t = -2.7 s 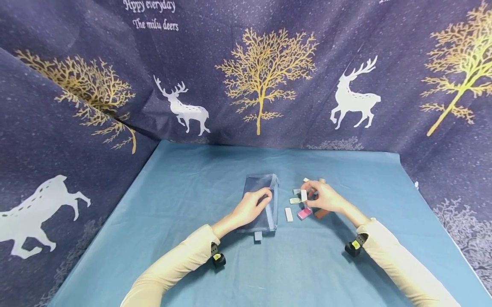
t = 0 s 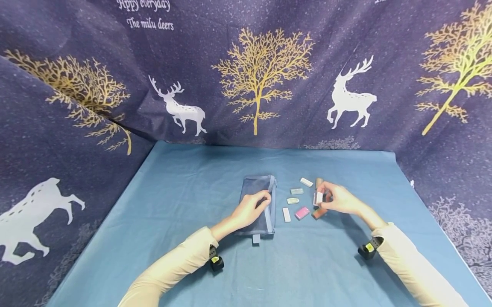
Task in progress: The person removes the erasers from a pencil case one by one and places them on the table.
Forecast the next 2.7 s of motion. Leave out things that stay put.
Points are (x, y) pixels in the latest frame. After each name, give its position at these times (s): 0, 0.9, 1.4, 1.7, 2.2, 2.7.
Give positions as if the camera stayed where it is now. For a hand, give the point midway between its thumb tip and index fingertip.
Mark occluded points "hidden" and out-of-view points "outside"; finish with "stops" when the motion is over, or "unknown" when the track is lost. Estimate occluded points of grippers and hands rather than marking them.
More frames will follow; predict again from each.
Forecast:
small white eraser: (320, 197) (327, 203) (330, 201) stops
right hand: (319, 201) (327, 206) (330, 203) stops

